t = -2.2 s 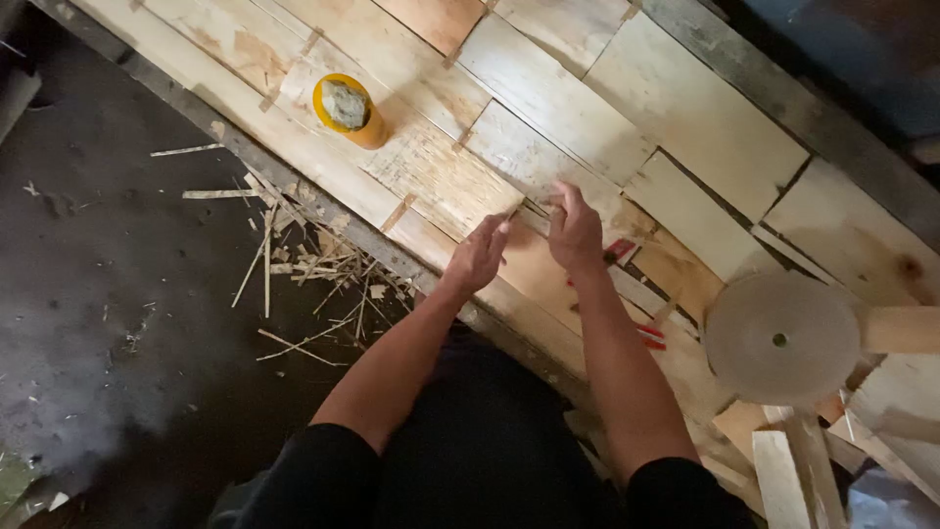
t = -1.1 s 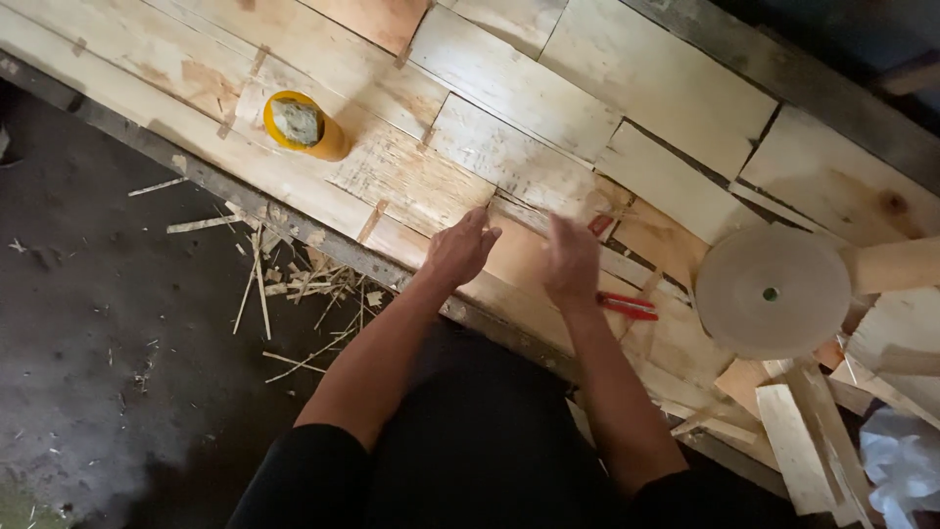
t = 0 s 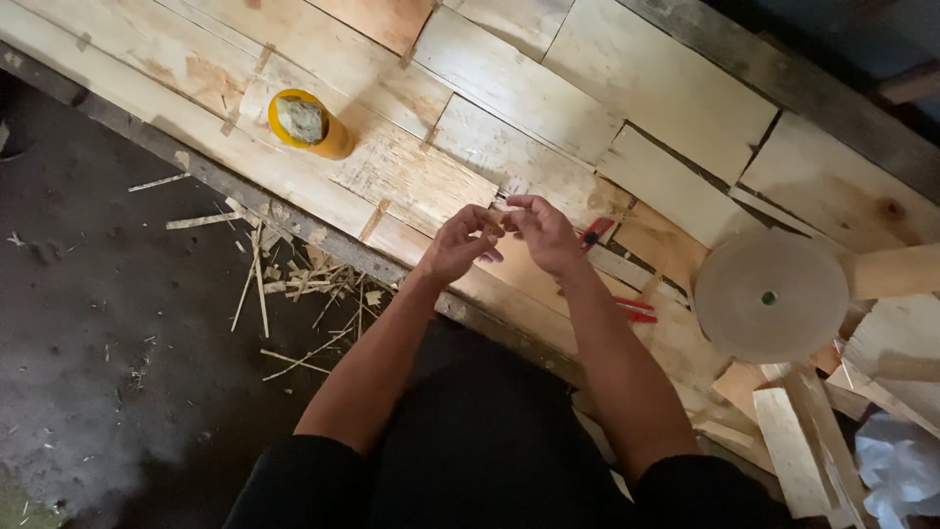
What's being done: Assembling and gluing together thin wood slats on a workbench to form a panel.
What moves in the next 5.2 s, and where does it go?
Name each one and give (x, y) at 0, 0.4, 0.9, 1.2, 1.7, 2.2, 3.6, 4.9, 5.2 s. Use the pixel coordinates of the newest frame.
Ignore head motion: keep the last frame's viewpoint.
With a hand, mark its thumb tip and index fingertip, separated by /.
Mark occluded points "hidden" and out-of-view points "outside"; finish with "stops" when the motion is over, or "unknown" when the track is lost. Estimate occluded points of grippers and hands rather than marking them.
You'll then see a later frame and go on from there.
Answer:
short brown paper tape strip: (496, 217) (506, 232) (497, 249) (496, 251) (516, 241) (501, 214) (504, 203) stops
left hand: (496, 233)/(493, 225) (498, 258)/(500, 239) (499, 260)/(497, 249) (457, 218)/(487, 212) (475, 222)/(477, 196) (482, 200)/(492, 214) (492, 212)/(491, 213) (507, 206)/(484, 208) (503, 207)/(484, 206)
right hand: (517, 211)/(507, 204) (508, 231)/(517, 208) (501, 245)/(512, 231) (506, 256)/(515, 248) (530, 238)/(546, 228) (512, 198)/(528, 188) (515, 183)/(531, 168) (511, 183)/(528, 163) (509, 184)/(525, 162)

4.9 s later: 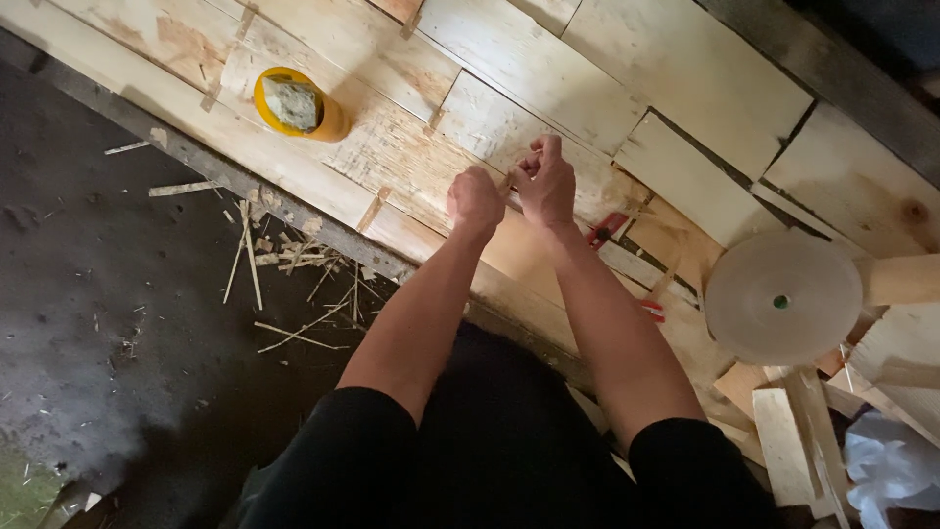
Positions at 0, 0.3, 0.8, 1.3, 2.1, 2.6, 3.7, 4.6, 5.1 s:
short brown paper tape strip: (505, 185) (506, 185) (507, 181) (509, 180) (511, 177) (513, 182) (509, 179) (462, 170) (462, 170)
left hand: (508, 190)/(483, 191) (503, 191)/(484, 188) (504, 185)/(485, 180) (505, 184)/(484, 175) (506, 190)/(478, 176) (469, 201)/(450, 192) (500, 250)/(485, 204) (422, 230)/(409, 204) (424, 229)/(377, 178)
right hand: (514, 167)/(534, 146) (511, 168)/(531, 145) (512, 170)/(530, 119) (514, 159)/(537, 113) (499, 185)/(556, 117) (498, 181)/(556, 115) (490, 186)/(545, 126) (550, 152)/(563, 126) (455, 130)/(456, 125)

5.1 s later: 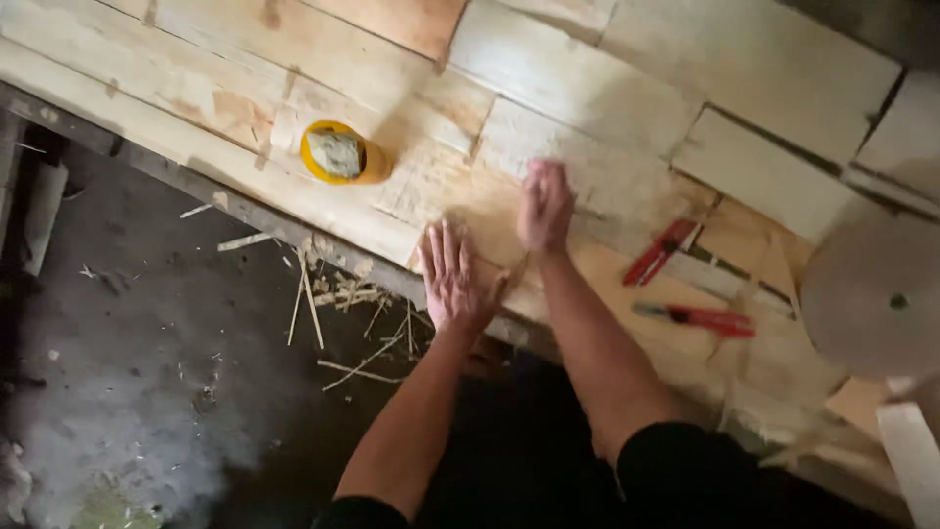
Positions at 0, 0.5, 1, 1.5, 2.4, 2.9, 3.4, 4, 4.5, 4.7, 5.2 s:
left hand: (509, 268)/(459, 225) (511, 273)/(460, 227) (508, 274)/(458, 231) (501, 277)/(462, 232) (484, 259)/(458, 224) (483, 258)/(460, 225) (479, 259)/(451, 222) (481, 275)/(451, 233) (480, 339)/(462, 289) (477, 358)/(467, 315) (536, 328)/(532, 296)
right hand: (534, 171)/(532, 165) (551, 147)/(546, 147) (574, 127)/(558, 134) (555, 144)/(554, 145) (544, 144)/(535, 144) (552, 153)/(542, 147) (529, 183)/(520, 180) (568, 357)/(570, 351) (795, 372)/(807, 363) (853, 431)/(844, 418) (785, 437)/(797, 446)

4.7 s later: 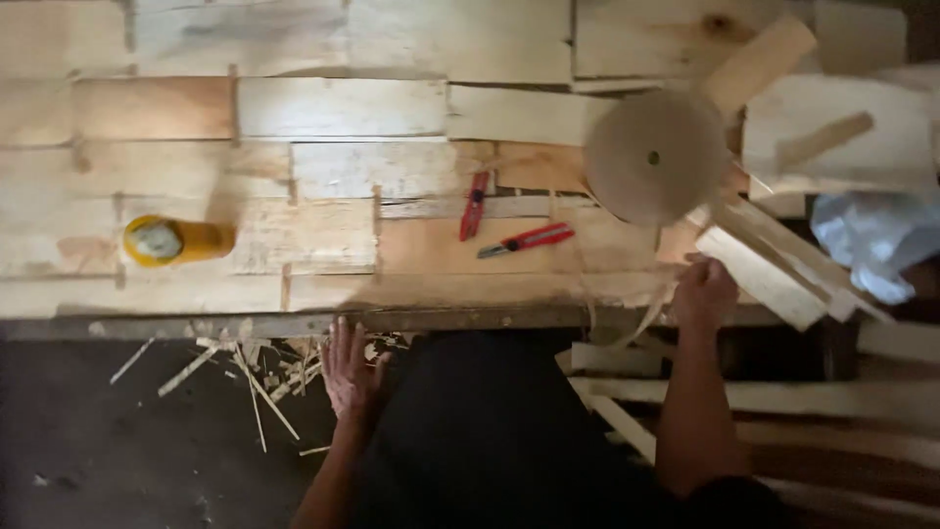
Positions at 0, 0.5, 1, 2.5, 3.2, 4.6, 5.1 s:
brown paper tape strip: (656, 304) (657, 304) (666, 296) (534, 264) (525, 280) (551, 274) (566, 278)
left hand: (389, 357)/(360, 324) (406, 303)/(390, 279) (449, 290)/(444, 269) (513, 276)/(516, 272) (533, 282)/(522, 268) (555, 266)/(540, 269) (495, 239)/(515, 244)
right hand: (699, 264)/(691, 258) (668, 298)/(682, 300) (656, 302)/(666, 300) (595, 208)/(577, 213) (562, 271)/(556, 252) (562, 258)/(561, 257) (617, 211)/(615, 219)

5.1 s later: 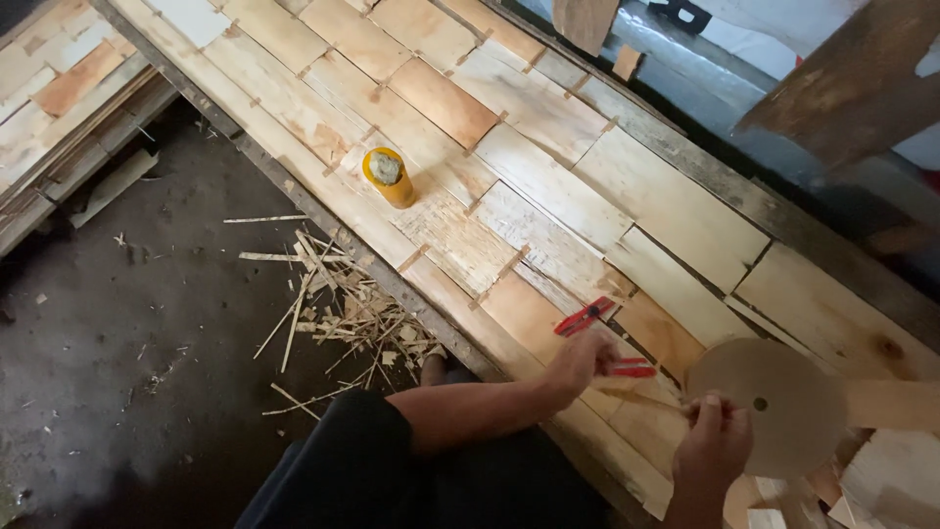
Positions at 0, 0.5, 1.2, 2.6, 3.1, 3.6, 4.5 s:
brown paper tape strip: (646, 401) (598, 376) (521, 335) (398, 189) (386, 163) (391, 166) (386, 131)
left hand: (605, 338)/(614, 355) (613, 336)/(614, 347) (507, 346)/(511, 343) (385, 177)/(382, 181) (367, 150)/(369, 155) (396, 161)/(364, 164) (394, 153)/(374, 163)
right hand: (714, 400)/(707, 405) (794, 507)/(810, 506) (515, 340)/(547, 304) (414, 200)/(413, 202) (400, 171)/(408, 161) (399, 162)/(416, 152) (385, 123)/(390, 106)

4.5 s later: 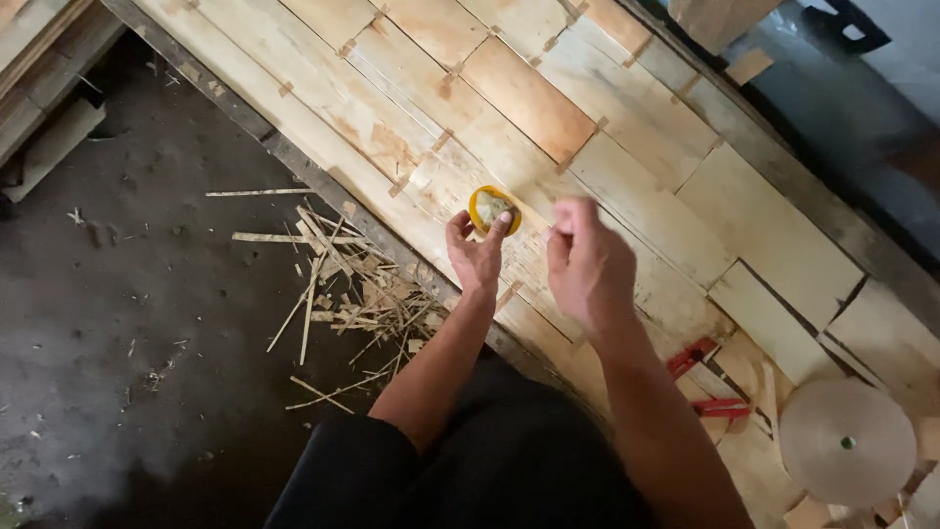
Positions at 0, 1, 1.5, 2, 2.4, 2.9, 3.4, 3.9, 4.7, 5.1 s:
brown paper tape strip: (517, 203) (526, 233) (501, 214) (510, 226) (537, 249) (511, 234) (514, 234) (515, 277) (591, 267) (597, 257)
left hand: (507, 215)/(466, 211) (497, 215)/(456, 211) (495, 224)/(456, 204) (500, 214)/(457, 212) (490, 214)/(451, 210) (499, 244)/(498, 238) (494, 247)/(491, 247) (495, 259)/(491, 258) (581, 275)/(572, 243) (591, 262)/(582, 257)
right hand: (553, 228)/(564, 209) (549, 247)/(565, 233) (517, 223)/(536, 212) (528, 236)/(545, 220) (573, 254)/(588, 230) (539, 210)/(536, 206) (546, 210)/(539, 201) (536, 293)/(536, 281) (611, 270)/(612, 260) (612, 250)/(614, 249)

